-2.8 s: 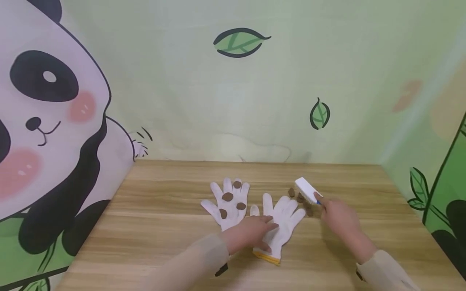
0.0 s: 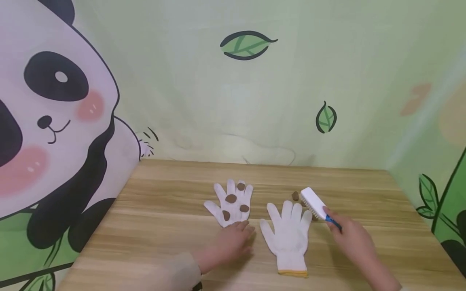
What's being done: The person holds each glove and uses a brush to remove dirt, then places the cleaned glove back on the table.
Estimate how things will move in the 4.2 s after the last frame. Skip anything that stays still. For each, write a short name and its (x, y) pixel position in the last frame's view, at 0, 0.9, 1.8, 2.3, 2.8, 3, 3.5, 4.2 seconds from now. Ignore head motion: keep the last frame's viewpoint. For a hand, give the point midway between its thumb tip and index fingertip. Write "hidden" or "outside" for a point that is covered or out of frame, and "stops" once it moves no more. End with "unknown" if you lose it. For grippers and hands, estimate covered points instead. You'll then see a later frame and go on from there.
white brush with blue handle: (317, 205) (296, 205) (282, 200) (264, 201) (256, 206) (257, 203) (258, 201) (259, 200)
white glove with yellow cuff: (233, 210) (234, 216) (233, 229) stops
brown dirt clump: (241, 187) (249, 195) (249, 205) (248, 191) stops
brown dirt clump: (245, 208) (246, 219) (244, 231) (246, 228) stops
brown dirt clump: (226, 215) (226, 220) hidden hidden (226, 232) (226, 232) (226, 232) hidden
left hand: (250, 231) (235, 235) (242, 221) (247, 215) (247, 212) stops
right hand: (316, 210) (297, 209) (285, 204) (268, 201) (261, 205) stops

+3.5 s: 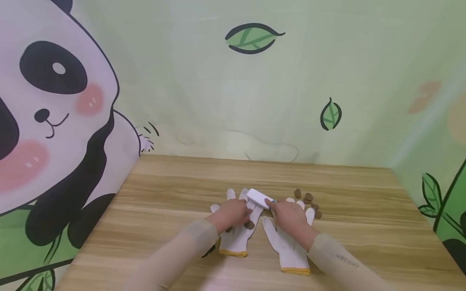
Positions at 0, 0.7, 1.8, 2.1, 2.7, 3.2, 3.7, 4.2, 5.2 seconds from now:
white brush with blue handle: (260, 199) (261, 197) (269, 189) (260, 203) (262, 201) (271, 188) (277, 189) (273, 186) (251, 199)
white glove with yellow cuff: (237, 225) (238, 225) (238, 225) (238, 225) (239, 224) (240, 225) (239, 216) stops
left hand: (247, 208) (247, 207) (245, 209) (247, 208) (245, 208) (245, 207) (245, 198) (235, 202) (237, 211)
right hand: (265, 202) (266, 200) (271, 193) (266, 205) (265, 201) (273, 192) (281, 191) (275, 190) (256, 200)

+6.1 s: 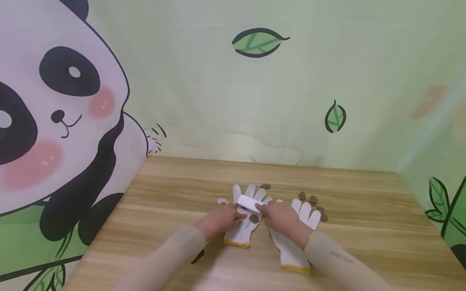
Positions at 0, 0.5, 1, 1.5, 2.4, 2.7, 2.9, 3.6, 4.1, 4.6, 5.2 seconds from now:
white brush with blue handle: (250, 204) (257, 194) (253, 203) (257, 193) (256, 194) (266, 185) (268, 183) (274, 181) (263, 185) (271, 180) (264, 205)
brown dirt clump: (245, 203) (246, 202) (247, 199) (248, 194) (251, 191) (253, 190) (254, 189) (258, 183) stops
left hand: (241, 213) (240, 213) (240, 212) (240, 213) (240, 212) (240, 212) (240, 212) (241, 212) (241, 212) (240, 212) (247, 223)
right hand: (257, 206) (261, 199) (258, 203) (262, 196) (261, 197) (268, 190) (269, 188) (273, 187) (266, 187) (272, 184) (269, 206)

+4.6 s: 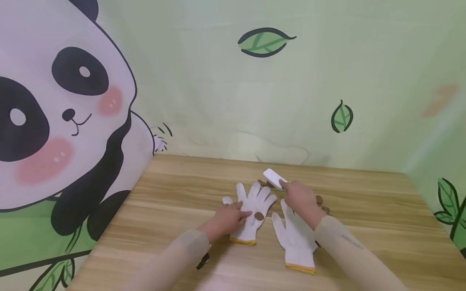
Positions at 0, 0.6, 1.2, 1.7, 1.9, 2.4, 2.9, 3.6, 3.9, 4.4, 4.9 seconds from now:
white brush with blue handle: (276, 179) (268, 204) (264, 215) (266, 212) (266, 210) (274, 197) (268, 206) (272, 196) (270, 193) (265, 204) (275, 188)
brown dirt clump: (259, 216) (259, 216) hidden hidden hidden (261, 208) (261, 205) (261, 202) (260, 204) (262, 202) (264, 200)
left hand: (245, 211) (251, 222) (248, 220) (244, 221) (244, 221) (246, 219) (248, 217) stops
right hand: (277, 184) (274, 206) (270, 215) (273, 214) (273, 213) (277, 202) (274, 208) (276, 198) (273, 197) (272, 205) (279, 191)

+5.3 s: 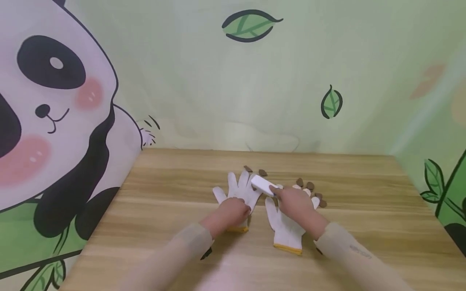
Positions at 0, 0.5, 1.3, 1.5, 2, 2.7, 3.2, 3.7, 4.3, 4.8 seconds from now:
white brush with blue handle: (264, 186) (272, 171) (274, 177) (273, 179) (263, 190) (238, 206) (237, 206) (237, 200) (235, 206) (250, 186)
brown dirt clump: (257, 189) (262, 178) stops
brown dirt clump: hidden hidden hidden hidden hidden (229, 211) (229, 211) hidden hidden (234, 197)
left hand: (244, 206) (241, 207) (240, 203) (234, 202) (226, 211) (229, 218) stops
right hand: (270, 189) (273, 176) (277, 182) (276, 184) (267, 194) (247, 205) (244, 208) (245, 202) (243, 204) (253, 190)

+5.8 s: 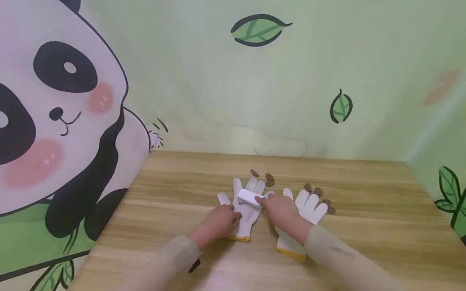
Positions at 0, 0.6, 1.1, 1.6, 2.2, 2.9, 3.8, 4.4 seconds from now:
white brush with blue handle: (251, 198) (260, 183) (253, 202) (254, 192) (230, 189) (244, 169) (266, 166) (261, 178)
brown dirt clump: (241, 202) (241, 211) (242, 208) (220, 193) hidden hidden (249, 172) (249, 172)
left hand: (236, 212) (236, 214) (235, 216) (236, 215) (235, 215) (235, 215) (234, 215) (250, 206)
right hand: (258, 198) (264, 187) (260, 202) (258, 195) (238, 192) (246, 173) (266, 170) (265, 176)

